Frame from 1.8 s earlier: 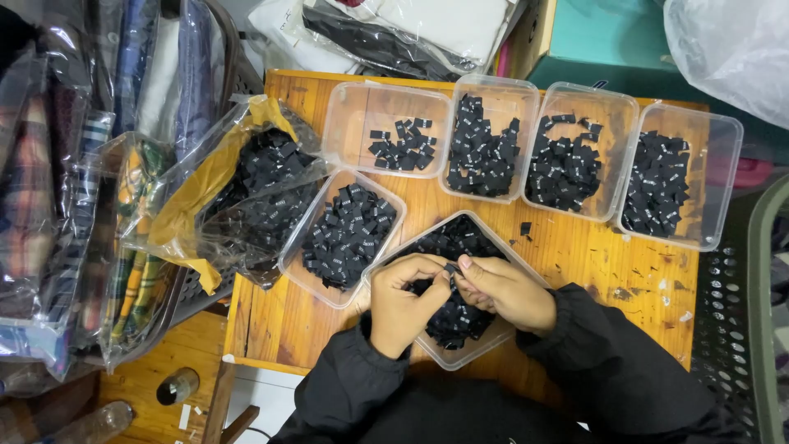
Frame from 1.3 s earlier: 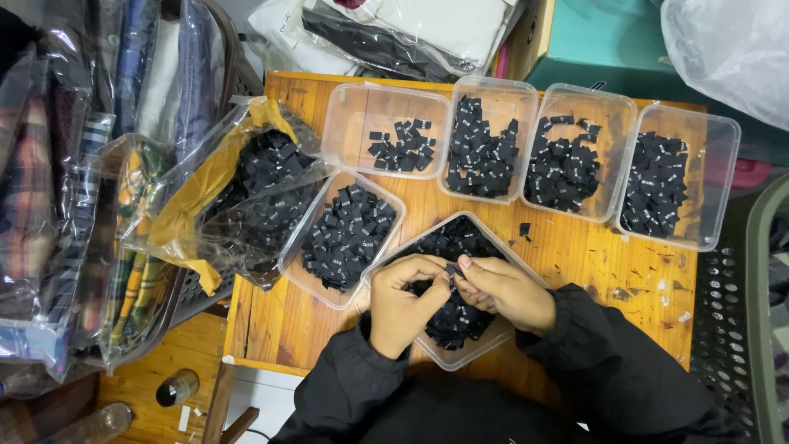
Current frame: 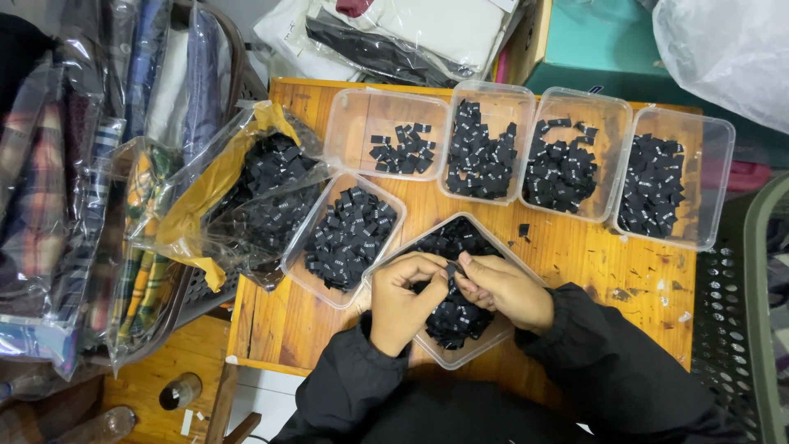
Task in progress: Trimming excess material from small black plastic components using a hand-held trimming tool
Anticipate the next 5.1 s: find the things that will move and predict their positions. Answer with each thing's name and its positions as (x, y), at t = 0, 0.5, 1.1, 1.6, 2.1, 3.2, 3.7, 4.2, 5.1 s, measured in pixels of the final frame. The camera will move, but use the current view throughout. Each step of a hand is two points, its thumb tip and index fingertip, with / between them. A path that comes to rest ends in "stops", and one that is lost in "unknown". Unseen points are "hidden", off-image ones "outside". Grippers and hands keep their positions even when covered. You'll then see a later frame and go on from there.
black-bladed thread snips: (459, 269) (458, 270) (458, 269) (465, 261) (480, 256) (516, 167) (490, 257) (494, 253) (459, 270)
small black label: (449, 269) (449, 270) (449, 270) (450, 269) (455, 264) (490, 158) hidden hidden hidden
right hand: (460, 250)/(472, 290) (457, 252)/(471, 290) (457, 253)/(473, 291) (466, 246)/(468, 284) (455, 256)/(449, 262) (493, 161)/(490, 148) (463, 267)/(460, 262) (462, 259)/(456, 259) (465, 255)/(467, 300)

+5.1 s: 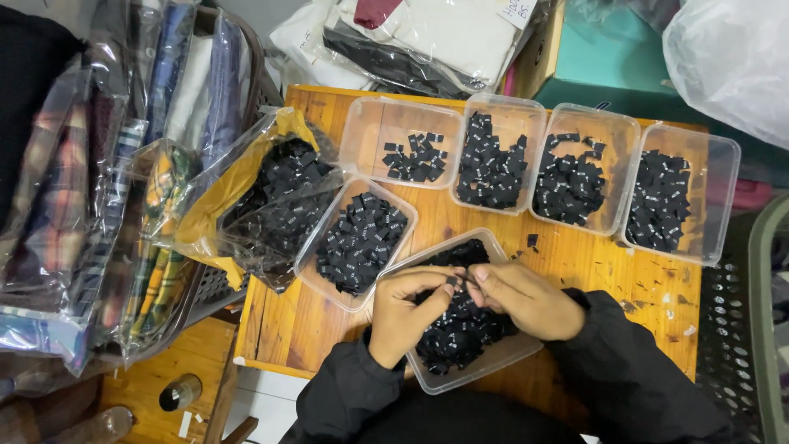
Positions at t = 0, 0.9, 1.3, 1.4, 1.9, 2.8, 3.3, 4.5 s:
black-bladed thread snips: (471, 279) (465, 285) (466, 286) (466, 286) (487, 273) (506, 262) (497, 267) (499, 270)
left hand: (456, 286)/(461, 286) (460, 291)/(463, 294) (459, 291)/(464, 293) (458, 292)/(462, 294) (457, 282)/(464, 285) (457, 275)/(461, 273) (461, 281)/(467, 279) (453, 279)/(453, 269)
right hand: (478, 264)/(478, 308) (470, 271)/(490, 312) (471, 270)/(494, 312) (471, 270)/(493, 312) (465, 275)/(468, 294) (472, 275)/(465, 273) (465, 276)/(465, 276) (465, 283)/(461, 277)

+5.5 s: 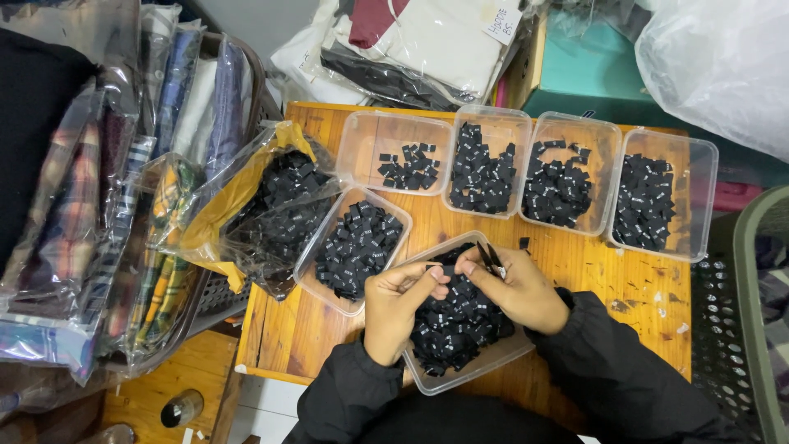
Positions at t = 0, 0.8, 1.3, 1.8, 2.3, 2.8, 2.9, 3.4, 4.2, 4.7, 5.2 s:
black-bladed thread snips: (492, 261) (484, 278) (466, 285) (467, 284) (466, 284) (467, 284) (467, 284) (467, 284) (484, 269) (488, 261) (528, 239)
small black label: (441, 266) (443, 261) (445, 261) (446, 261) (446, 262) (446, 262) (446, 261) (446, 263) (448, 273) (446, 263) (478, 243)
left hand: (439, 269)/(441, 261) (438, 265)/(438, 258) (445, 263)/(454, 279) (447, 266)/(452, 264) (446, 268)/(450, 259) (446, 268)/(449, 259) (446, 268)/(449, 261) (446, 270)/(450, 264) (453, 279)/(454, 264) (428, 265)/(449, 277) (450, 291)/(471, 295)
right hand: (466, 268)/(458, 270) (488, 253)/(453, 278) (459, 265)/(459, 294) (460, 262)/(461, 293) (460, 263)/(463, 294) (457, 264)/(465, 295) (458, 262)/(464, 295) (457, 263)/(466, 296) (453, 273)/(451, 273) (464, 262)/(465, 273) (496, 244)/(496, 254)

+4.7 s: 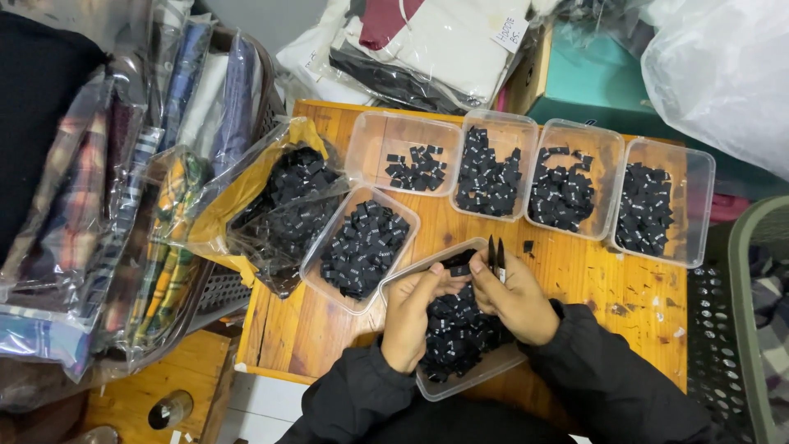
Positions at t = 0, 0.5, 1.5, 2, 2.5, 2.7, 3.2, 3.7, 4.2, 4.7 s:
black-bladed thread snips: (498, 263) (541, 241) (508, 269) (517, 263) (510, 220) (508, 205) (503, 171) (516, 165) (531, 192) (475, 147)
small black label: (457, 264) (491, 244) hidden hidden hidden hidden hidden hidden hidden hidden
left hand: (440, 265)/(460, 277) (463, 291)/(484, 296) (460, 278)/(463, 272) (467, 299)/(467, 295) (469, 296)/(469, 298) (467, 294)/(470, 296) (468, 293)/(471, 296) (468, 295)/(469, 298) stops
right hand: (474, 263)/(475, 275) (509, 246)/(509, 256) (477, 265)/(469, 259) (488, 260)/(482, 265) (490, 193)/(488, 183) (487, 186)/(489, 183) (487, 176)/(509, 188) (495, 180)/(492, 183) (505, 224)/(514, 216) (446, 156)/(440, 157)

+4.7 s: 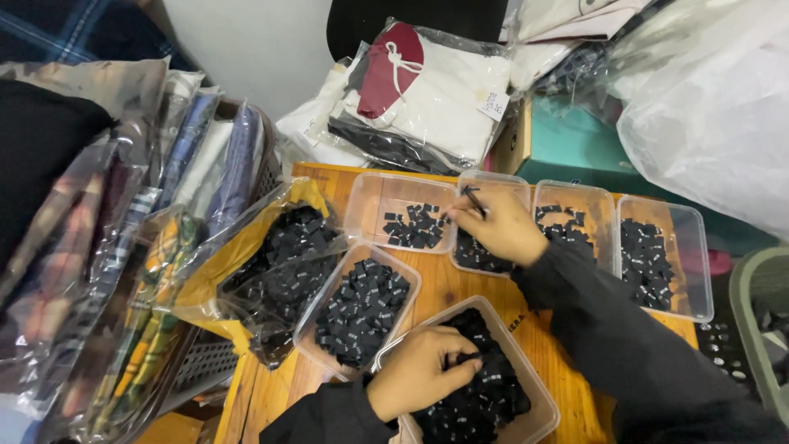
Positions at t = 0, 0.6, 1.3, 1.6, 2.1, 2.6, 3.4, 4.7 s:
black-bladed thread snips: (476, 203) (491, 241) hidden hidden hidden (513, 358) (511, 346) (491, 384)
left hand: (480, 363)/(481, 359) (478, 364)/(480, 362) (473, 364)/(476, 362) (473, 363)/(475, 359) (482, 360)/(461, 380) (466, 360)/(471, 362) (454, 371)/(473, 358) (471, 373)/(479, 376)
right hand: (449, 212)/(442, 213) (461, 242)/(460, 240) (405, 219)/(412, 221) (429, 197)/(414, 194) (479, 355)/(470, 348) (479, 357)/(476, 357) (491, 346)/(496, 363) (487, 362)/(485, 400)

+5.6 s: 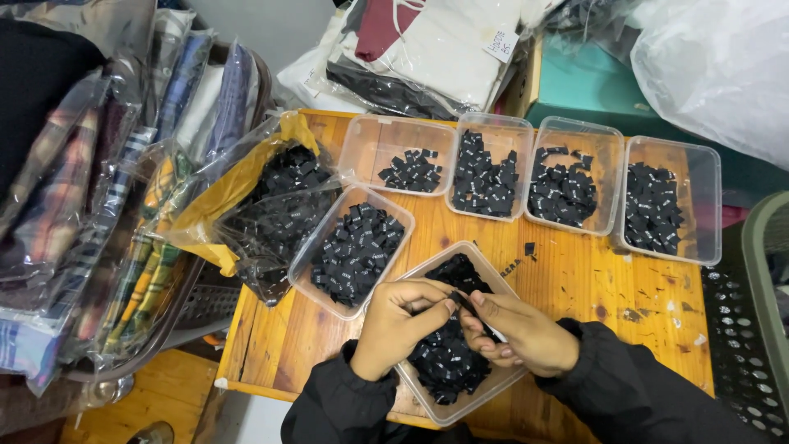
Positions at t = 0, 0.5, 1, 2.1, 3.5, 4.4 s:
black-bladed thread snips: (478, 317) (478, 316) (478, 316) (499, 284) stops
left hand: (454, 304)/(459, 308) (455, 304)/(460, 306) (454, 305)/(460, 305) (464, 308)/(464, 311) (470, 306)/(469, 320) (454, 293)/(463, 280)
right hand: (470, 294)/(475, 329) (470, 293)/(478, 330) (470, 298)/(480, 332) (471, 298)/(467, 289) (469, 297)/(473, 301) (465, 297)/(466, 296)

